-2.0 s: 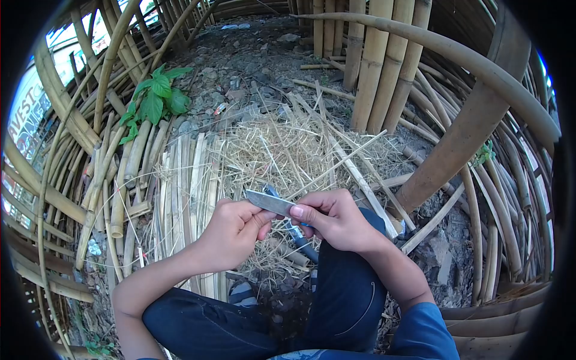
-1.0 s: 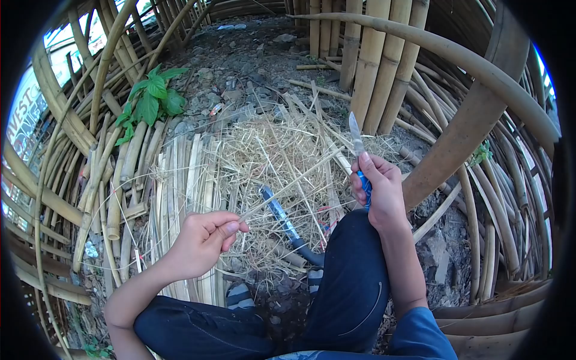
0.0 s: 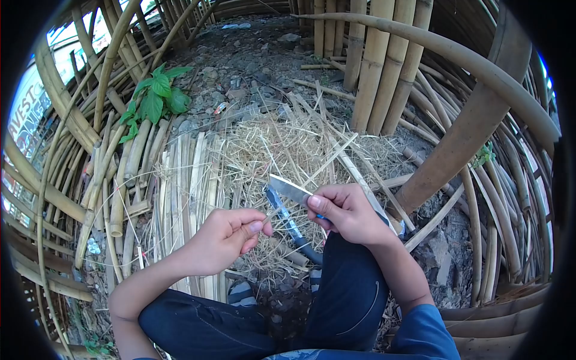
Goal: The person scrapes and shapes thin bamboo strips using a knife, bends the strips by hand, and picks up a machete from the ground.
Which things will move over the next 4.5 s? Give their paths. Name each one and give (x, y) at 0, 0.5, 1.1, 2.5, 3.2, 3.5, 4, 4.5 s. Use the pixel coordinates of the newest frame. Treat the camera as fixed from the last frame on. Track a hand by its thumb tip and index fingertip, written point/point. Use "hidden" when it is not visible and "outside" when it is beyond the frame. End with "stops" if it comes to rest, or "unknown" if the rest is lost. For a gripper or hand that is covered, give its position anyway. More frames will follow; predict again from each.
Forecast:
small knife with blue handle: (302, 196) (284, 217) (325, 181) (294, 208) (295, 207) (308, 197) (341, 171) (328, 178)
thin bamboo strip: (304, 185) (305, 192) (284, 186) (309, 187) (312, 188) (308, 183) (292, 184) (294, 189)
left hand: (261, 227)/(269, 235) (267, 226)/(265, 243) (249, 222)/(262, 229) (269, 222)/(282, 221) (261, 227)/(277, 223) (256, 229)/(273, 220) (244, 226)/(259, 215) (241, 225)/(258, 216)
right hand: (308, 198)/(310, 217) (290, 215)/(292, 230) (328, 180)/(325, 198) (301, 207)/(302, 222) (300, 208)/(303, 225) (312, 196)/(312, 214) (344, 170)/(340, 191) (326, 187)/(336, 199)

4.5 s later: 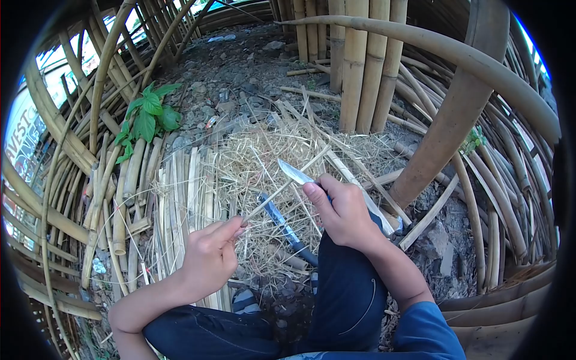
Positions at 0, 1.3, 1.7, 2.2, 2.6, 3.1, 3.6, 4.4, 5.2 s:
small knife with blue handle: (306, 181) (348, 178) (448, 157) (471, 171) (453, 170) (364, 51) (339, 107) (302, 127) (298, 102)
thin bamboo strip: (275, 194) (267, 202) (247, 170) (204, 160) hidden hidden (163, 98) (149, 94) (143, 94)
left hand: (228, 232)/(243, 223) (213, 226)/(229, 214) (172, 205)/(171, 192) (90, 218)/(85, 212) unknown
right hand: (304, 190)/(317, 200) (337, 185)/(348, 176) (445, 159)/(451, 153) (465, 167)/(470, 166) (436, 169)/(449, 137) (335, 51)/(337, 42) (356, 71)/(340, 79) (299, 93)/(290, 104) (277, 103)/(283, 98)

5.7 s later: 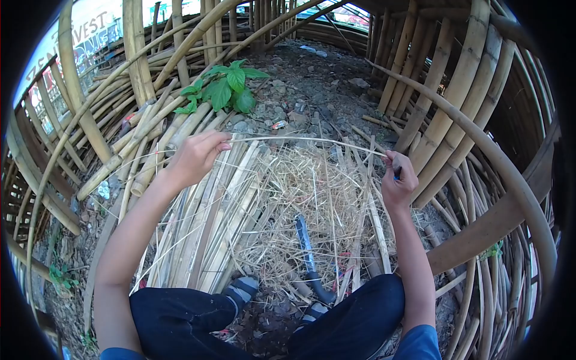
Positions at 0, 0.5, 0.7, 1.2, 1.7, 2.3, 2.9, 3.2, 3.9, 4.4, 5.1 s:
small knife with blue handle: (397, 171) (388, 172) (348, 171) (319, 194) (339, 186) (328, 193) (335, 189) (336, 188) (342, 180) (361, 165) (320, 191)
thin bamboo strip: (275, 138) (293, 137) (312, 154) (331, 175) (337, 169) (337, 173) (335, 170) (335, 169) (314, 176) (324, 184) (328, 175)
left hand: (223, 144)/(227, 136) (244, 161)/(248, 165) (270, 182)/(277, 188) (282, 206)/(289, 208) (280, 206)/(287, 204) (275, 209)/(285, 202) (270, 204)/(279, 202) (266, 207)/(274, 203) (254, 207)/(263, 203) (289, 214)/(294, 208) (273, 212)/(284, 207)
right hand: (388, 161)/(392, 153) (396, 146)/(381, 160) (347, 168)/(341, 183) (321, 195)/(320, 215) (339, 186)/(336, 206) (329, 193)/(327, 214) (337, 188)/(334, 208) (339, 188)/(336, 207) (343, 178)/(340, 199) (353, 159)/(340, 168) (324, 189)/(321, 214)

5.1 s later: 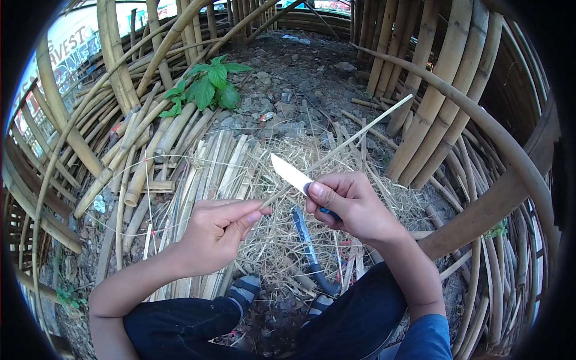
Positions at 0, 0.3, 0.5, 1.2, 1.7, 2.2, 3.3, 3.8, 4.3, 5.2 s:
small knife with blue handle: (305, 186) (309, 183) (316, 177) (354, 147) (388, 147) (324, 157) (325, 167) (337, 151) (346, 140) (345, 142)
thin bamboo strip: (313, 167) (314, 165) (312, 161) (295, 161) (287, 156) (289, 171) (291, 186) (289, 182) stops
left hand: (256, 214)/(267, 207) (257, 213)/(268, 206) (253, 211)/(265, 206) (246, 210)/(256, 206) (238, 204)/(246, 203) (245, 213)/(255, 213) (249, 223)/(262, 231) (245, 220)/(258, 229) (245, 222)/(257, 228) (240, 221)/(253, 226)
right hand: (309, 184)/(309, 211) (313, 181)/(314, 204) (321, 173)/(319, 197) (358, 142)/(355, 166) (396, 126)/(376, 145) (319, 165)/(333, 172) (326, 174)/(335, 179) (340, 158)/(346, 167) (350, 148)/(355, 160) (350, 149)/(352, 162)

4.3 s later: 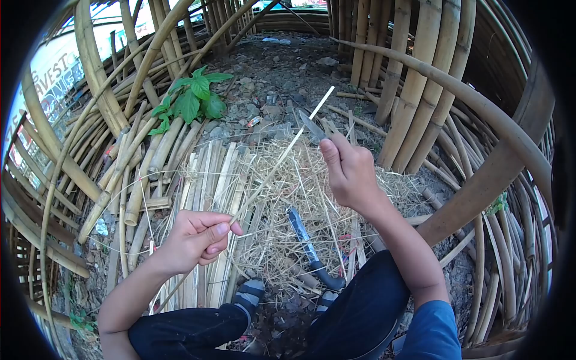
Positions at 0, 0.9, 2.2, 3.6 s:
right hand: (322, 143)/(331, 154) (323, 144)/(329, 156) (325, 140)/(329, 156) (334, 134)/(334, 150)

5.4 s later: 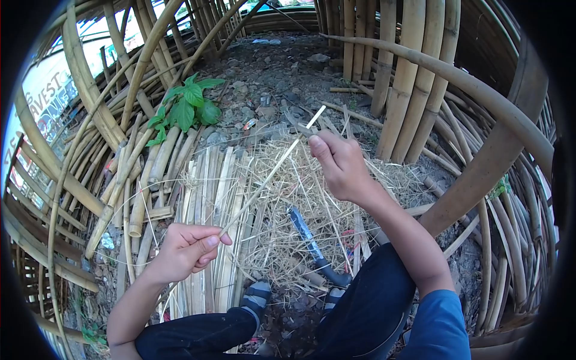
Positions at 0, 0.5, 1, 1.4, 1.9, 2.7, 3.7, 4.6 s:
small knife with blue handle: (309, 134) (316, 124) (323, 120) (346, 117) (356, 123) (391, 143) (327, 152) (362, 139)
thin bamboo strip: (256, 193) (257, 190) (256, 190) (254, 184) (260, 183) (210, 184) (161, 109) (176, 128)
left hand: (216, 238)/(229, 240) (214, 239)/(228, 240) (214, 238)/(227, 240) (213, 232)/(226, 233) (220, 225)/(230, 227) (172, 207)/(174, 201) (122, 168)/(123, 165) (125, 176)/(126, 171)
right hand: (317, 133)/(319, 146) (323, 127)/(324, 140) (327, 125)/(328, 138) (346, 115)/(342, 137) (333, 116)/(329, 122) (390, 109)/(390, 117) (321, 152)/(329, 126) (344, 124)/(355, 108)

